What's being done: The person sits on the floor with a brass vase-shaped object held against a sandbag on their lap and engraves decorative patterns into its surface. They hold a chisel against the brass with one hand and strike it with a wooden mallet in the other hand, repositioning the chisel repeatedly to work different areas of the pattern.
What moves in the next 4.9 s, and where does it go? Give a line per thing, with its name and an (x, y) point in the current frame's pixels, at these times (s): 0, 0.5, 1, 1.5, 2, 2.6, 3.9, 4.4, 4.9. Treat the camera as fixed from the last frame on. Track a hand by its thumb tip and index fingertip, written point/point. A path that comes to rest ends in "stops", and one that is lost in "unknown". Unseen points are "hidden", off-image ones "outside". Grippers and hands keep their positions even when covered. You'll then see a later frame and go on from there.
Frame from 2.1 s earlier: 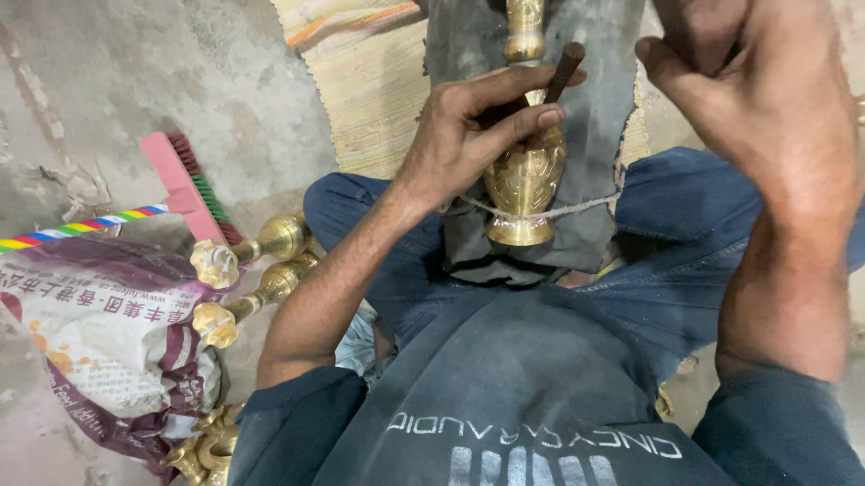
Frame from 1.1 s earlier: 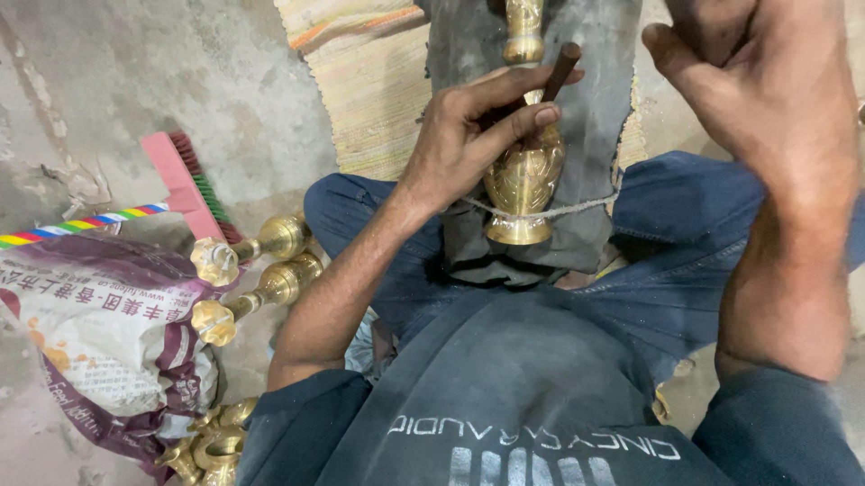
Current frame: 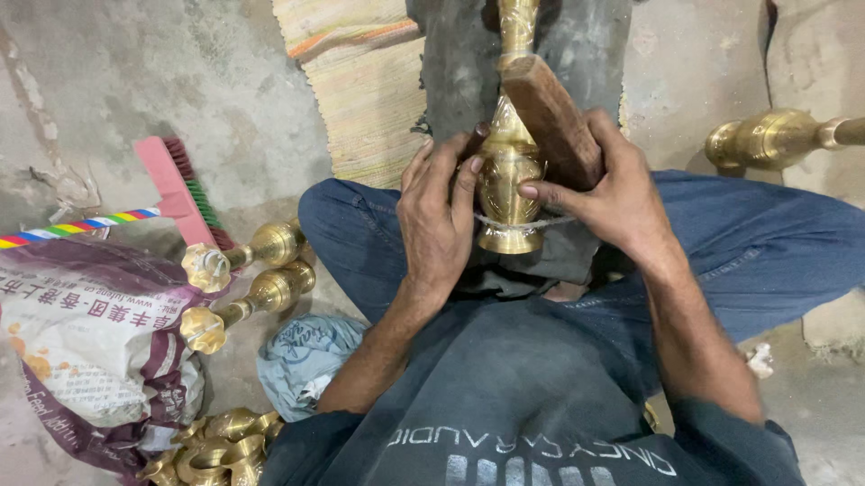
dark metal chisel: (473, 143) (502, 133) (548, 101) (542, 97) (533, 93) (538, 91) (532, 96) stops
wooden block mallet: (554, 121) (554, 130) (602, 39) (680, 27) (654, 21) (678, 28) (666, 30) (590, 36) (629, 34)
left hand: (474, 162)/(466, 139) (505, 150)/(499, 119) (561, 132)/(551, 78) (552, 123)/(542, 78) (542, 118)/(528, 85) (547, 115)/(536, 79) (539, 124)/(529, 86) (545, 120)/(529, 83) (533, 126)/(514, 123)
right hand: (522, 190)/(558, 127) (543, 183)/(573, 141) (614, 90)/(636, 30) (630, 49)/(674, 49) (655, 54)/(679, 40) (645, 57)/(694, 58) (648, 54)/(670, 46) (651, 59)/(661, 45) (642, 57)/(669, 50)

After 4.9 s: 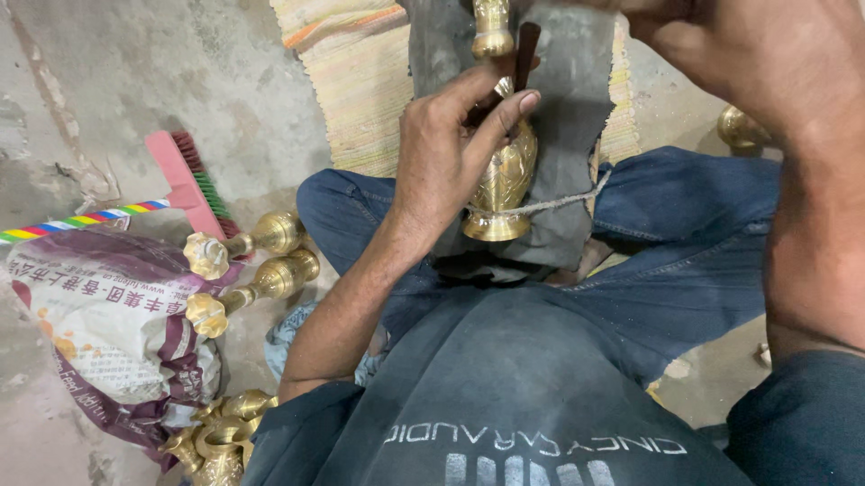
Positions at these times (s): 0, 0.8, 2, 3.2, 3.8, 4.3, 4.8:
wooden block mallet: (629, 5) (580, 15) (651, 7) (572, 17) (575, 21) (567, 21) (643, 14)
left hand: (524, 108)/(507, 105) (530, 111)/(511, 97) (525, 111)/(511, 72) (526, 110)/(513, 74) (530, 111)/(512, 81) (526, 109)/(510, 74) (523, 114)/(510, 87)
right hand: (643, 30)/(673, 21) (643, 27)/(665, 20) (637, 44)/(661, 33) (637, 38)/(671, 24) (639, 44)/(660, 28) (631, 42)/(652, 25) (639, 29)/(669, 13)

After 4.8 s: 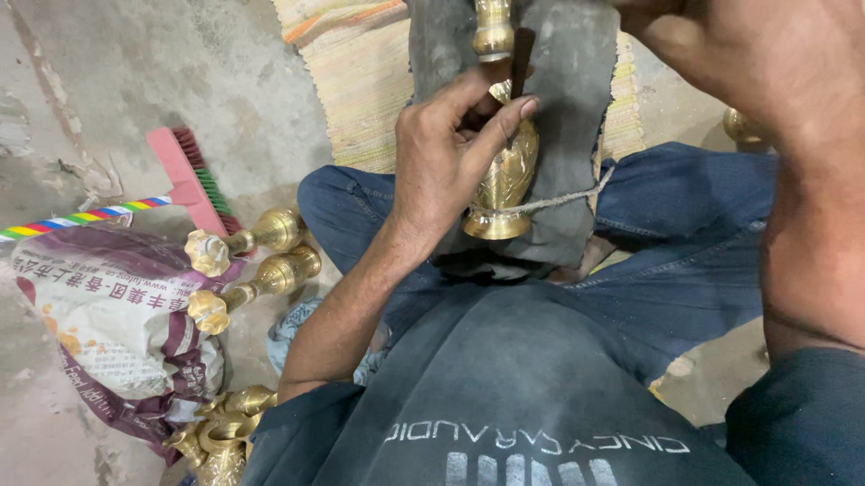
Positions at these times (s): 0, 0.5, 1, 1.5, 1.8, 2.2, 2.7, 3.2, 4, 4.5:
wooden block mallet: (649, 7) (654, 4) (564, 20) (573, 10) (563, 9) (566, 6) outside outside (577, 1) outside
left hand: (525, 109)/(512, 82) (524, 111)/(507, 67) (528, 108)/(507, 102) (533, 112)/(516, 104) (528, 110)/(514, 93) (532, 110)/(514, 106) (531, 109)/(519, 86) (530, 112)/(518, 72) (529, 113)/(517, 92) (529, 114)/(516, 78)
right hand: (644, 21)/(675, 5) (648, 33)/(663, 23) (632, 26)/(674, 29) (644, 23)/(675, 18) (635, 32)/outside (624, 19)/outside (629, 24)/outside (626, 26)/outside (641, 28)/outside (647, 32)/outside

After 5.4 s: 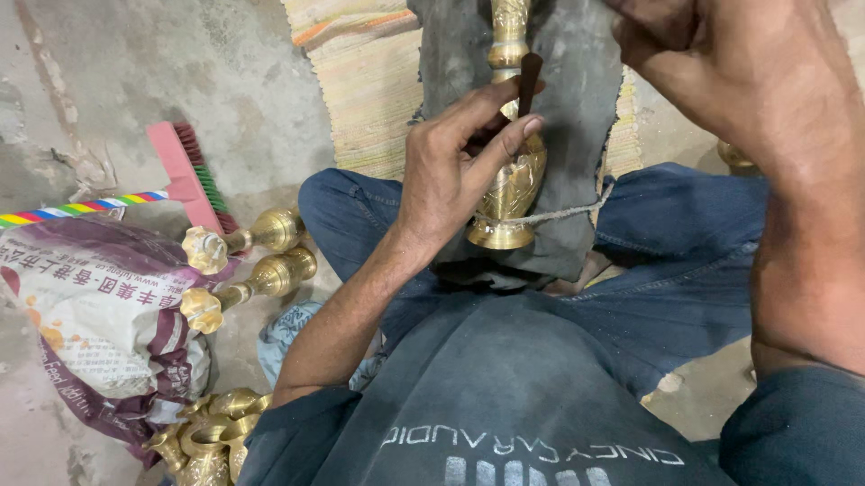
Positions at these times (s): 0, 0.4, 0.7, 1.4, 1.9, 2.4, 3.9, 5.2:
dark metal chisel: (524, 103) (526, 105) (527, 112) (461, 75) (526, 116) (542, 116) stops
wooden block mallet: (658, 19) (583, 31) (574, 43) (637, 40) (607, 62) (639, 35) (613, 49) (605, 43)
left hand: (531, 133)/(521, 94) (531, 133)/(528, 94) (532, 139)/(519, 113) (483, 103)/(475, 55) (531, 145)/(535, 104) (543, 148)/(549, 110) stops
right hand: (650, 60)/(658, 30) (638, 64)/(642, 31) (641, 49)/(646, 0) (635, 80)/(669, 43) (629, 95)/(643, 57) (667, 80)/(690, 35) (662, 87)/(684, 54) (657, 81)/(663, 32)

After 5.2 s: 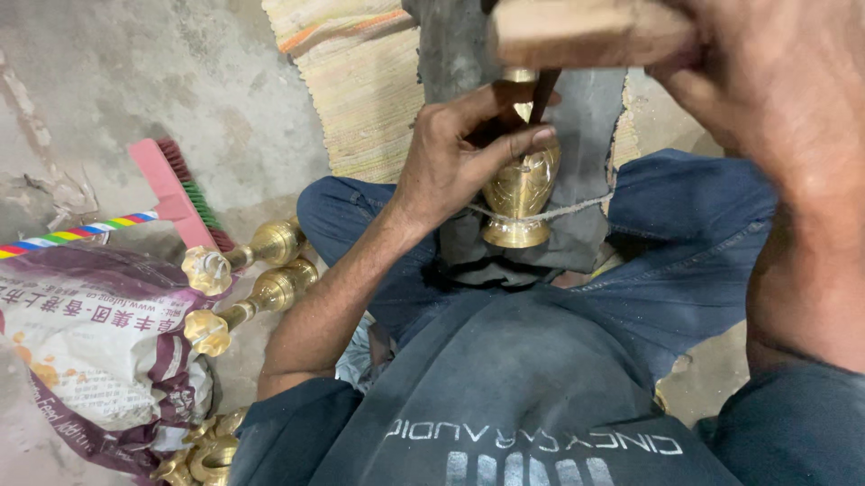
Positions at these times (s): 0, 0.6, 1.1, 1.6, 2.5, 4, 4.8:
wooden block mallet: (601, 32) (595, 32) (609, 22) (595, 32) (585, 27) (671, 23) (582, 29)
left hand: (546, 139)/(549, 98) (539, 138)/(532, 101) (537, 131)/(541, 86) (537, 135)/(540, 96) (533, 135)/(534, 98) (530, 129)/(532, 82) (535, 136)/(536, 100)
right hand: (655, 68)/(660, 19) (662, 57)/(681, 28) (641, 56)/(661, 42) (652, 53)/(686, 46) (644, 52)/(666, 18) (629, 50)/(666, 47) (653, 43)/(676, 32)

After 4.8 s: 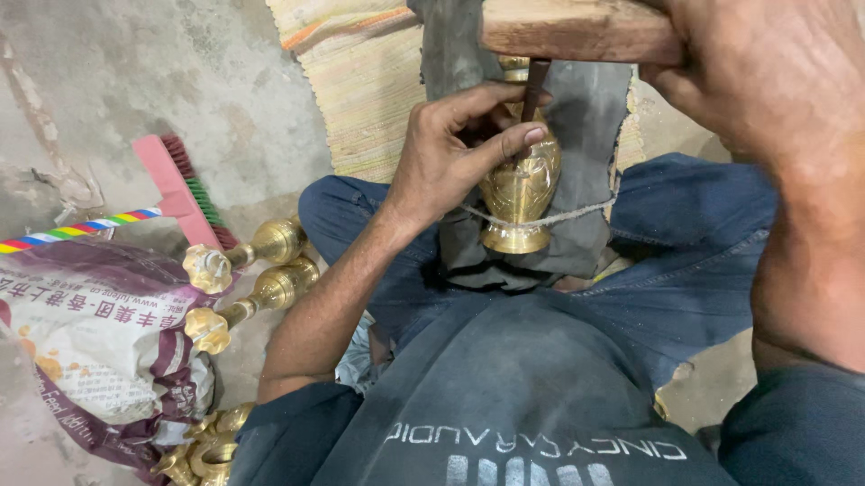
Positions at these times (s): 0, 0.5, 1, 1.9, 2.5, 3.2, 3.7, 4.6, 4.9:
dark metal chisel: (528, 105) (527, 104) (530, 107) (532, 103) (528, 109) (537, 110) (469, 137) (537, 77) (545, 86)
wooden block mallet: (589, 30) (586, 32) (607, 22) (598, 30) (595, 36) (675, 29) (532, 115) (610, 20) (606, 5)
left hand: (539, 139)/(541, 102) (537, 129)/(544, 90) (534, 142)/(541, 100) (534, 138)/(541, 101) (536, 140)/(542, 106) (536, 145)/(543, 103) (471, 150)/(464, 142) (547, 111)/(534, 69) (554, 123)/(547, 85)
right hand: (663, 45)/(686, 33) (654, 54)/(670, 58) (643, 56)/(668, 33) (656, 68)/(673, 20) (666, 64)/(686, 39) (649, 63)/(665, 44) (511, 190)/(551, 89) (620, 71)/(642, 9) (634, 54)/outside

